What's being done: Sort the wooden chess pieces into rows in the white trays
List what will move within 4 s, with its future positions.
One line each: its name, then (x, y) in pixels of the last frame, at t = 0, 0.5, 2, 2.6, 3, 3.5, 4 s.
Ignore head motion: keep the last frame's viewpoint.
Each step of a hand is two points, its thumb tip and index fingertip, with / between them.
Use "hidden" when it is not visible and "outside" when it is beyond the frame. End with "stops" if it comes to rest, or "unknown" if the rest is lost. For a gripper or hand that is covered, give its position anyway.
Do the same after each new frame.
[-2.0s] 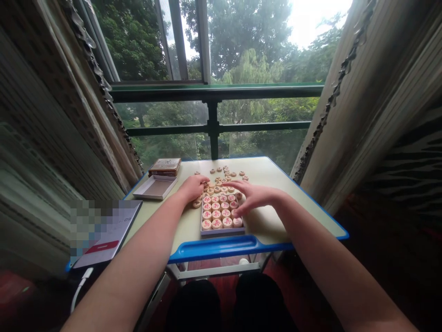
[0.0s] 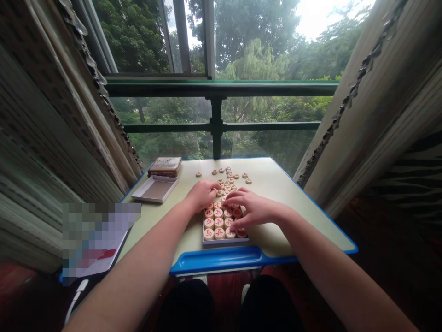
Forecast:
printed box lid with brown edges: (166, 163) (166, 163) (166, 163) (198, 153) (228, 164) (227, 210) (225, 221)
left hand: (214, 189)/(222, 190) (203, 185)/(211, 182) (183, 169)/(184, 168) (193, 163)/(202, 158) (211, 184)/(224, 179) (207, 203)/(209, 189) (207, 209)/(208, 196)
right hand: (232, 229)/(223, 208) (234, 197)/(231, 193) (240, 183)/(236, 186) (240, 177)/(236, 171) (245, 168)/(239, 166) (244, 216)/(242, 203) (245, 223)/(242, 218)

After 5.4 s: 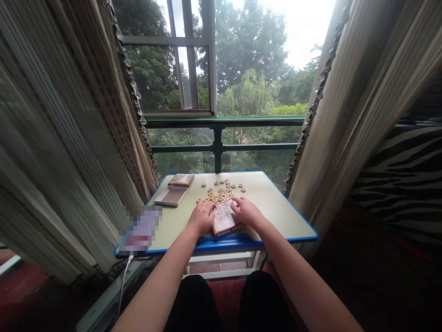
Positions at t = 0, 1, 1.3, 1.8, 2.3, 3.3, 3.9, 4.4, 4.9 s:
printed box lid with brown edges: (225, 219) (225, 218) (226, 220) (228, 225) (229, 224) (265, 221) (263, 186) (258, 177) (259, 178)
left hand: (212, 213)/(217, 208) (214, 211)/(216, 202) (215, 213)/(217, 202) (222, 216)/(221, 209) (219, 212)/(220, 210) (271, 237)/(256, 211) (257, 199)/(255, 198) (256, 193)/(254, 198) (218, 193)/(215, 191)
right hand: (232, 204)/(231, 200) (226, 197)/(226, 198) (226, 199)/(226, 201) (226, 204)/(227, 207) (225, 203)/(222, 205) (272, 224)/(270, 220) (270, 194)/(266, 188) (264, 184)/(260, 179) (239, 190)/(234, 192)

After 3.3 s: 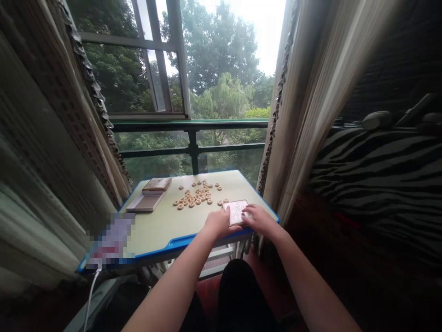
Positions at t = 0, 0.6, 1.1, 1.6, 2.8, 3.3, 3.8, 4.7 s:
printed box lid with brown edges: (237, 213) (237, 182) (233, 175) stops
white tray with brown cardboard bottom: (145, 202) (145, 202) (145, 202) (145, 202) (151, 205) (170, 202) (200, 193) (203, 223)
left hand: (241, 227)/(229, 206) (231, 195)/(229, 194) (230, 189)/(228, 194) (194, 193)/(192, 191) (175, 197)/(176, 194) (171, 196)/(165, 194) (188, 187)/(189, 186) (199, 196)/(197, 200)
right hand: (242, 215)/(241, 212) (243, 189)/(240, 185) (238, 181)/(235, 176) (214, 188)/(210, 190) (201, 195)/(199, 196) (196, 203)/(192, 202) (208, 181)/(208, 184) (218, 196)/(216, 194)

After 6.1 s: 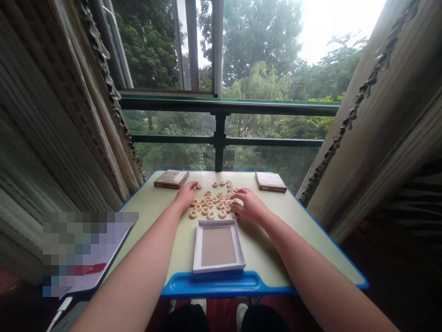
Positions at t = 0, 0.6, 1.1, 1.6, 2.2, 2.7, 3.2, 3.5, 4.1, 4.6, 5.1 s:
round wooden chess piece with black character: hidden hidden hidden hidden (211, 207) (203, 233) (202, 247) (202, 245) stops
round wooden chess piece with black character: (215, 184) (213, 184) (211, 183) (201, 194) (207, 196) (198, 201) (200, 218) (202, 226) (203, 231) (207, 232) (207, 230)
left hand: (193, 188)/(198, 182) (216, 187)/(220, 185) (212, 190)/(214, 182) (204, 202)/(205, 196) (209, 203)/(212, 193) (199, 208)/(203, 198) (198, 225)/(203, 217) (200, 233)/(207, 224) (204, 224)/(204, 222) stops
right hand: (233, 202)/(230, 200) (242, 195)/(236, 192) (234, 183)/(229, 181) unknown

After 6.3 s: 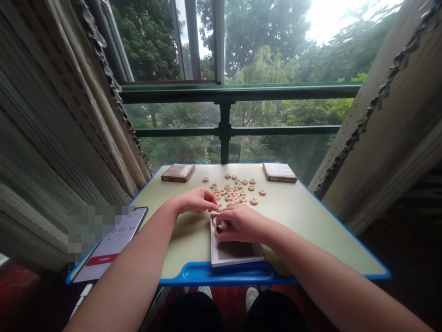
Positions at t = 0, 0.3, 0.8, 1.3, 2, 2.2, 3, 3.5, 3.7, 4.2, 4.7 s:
round wooden chess piece with black character: hidden hidden hidden hidden (215, 180) (224, 189) (217, 213) (215, 217) stops
left hand: (220, 207)/(217, 209) (211, 189)/(213, 187) (202, 186)/(209, 180) (208, 184)/(212, 181) (219, 183)/(215, 180) (224, 193)/(223, 188) (216, 194)/(218, 190) (207, 191)/(215, 192) (205, 187)/(211, 188) stops
right hand: (219, 234)/(218, 225) (241, 191)/(240, 192) (237, 193)/(234, 194) (236, 194)/(234, 195) (229, 212)/(232, 214) (229, 199)/(228, 197) (220, 219)/(217, 212) (218, 221)/(215, 212) (218, 221)/(216, 214) (223, 223)/(223, 223) (220, 232)/(223, 230)

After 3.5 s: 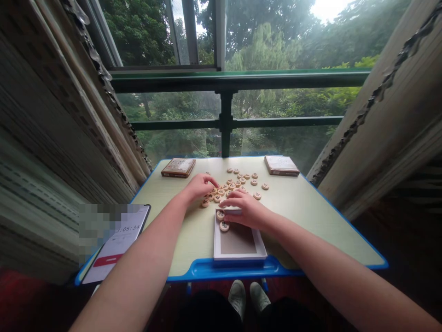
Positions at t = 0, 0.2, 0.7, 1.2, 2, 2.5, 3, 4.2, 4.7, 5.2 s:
left hand: (210, 188)/(218, 188) (208, 184)/(214, 184) (204, 184)/(212, 183) (205, 183)/(212, 184) (206, 182)/(212, 185) (215, 196)/(221, 197) (222, 217)/(221, 212) stops
right hand: (224, 218)/(220, 210) (223, 219)/(221, 212) (229, 221)/(228, 221) (226, 229)/(228, 227) (223, 220)/(226, 214) (223, 218)/(229, 213) (228, 227)/(229, 224) (251, 180)/(249, 181) (234, 193)/(231, 195) (235, 197)/(234, 197)

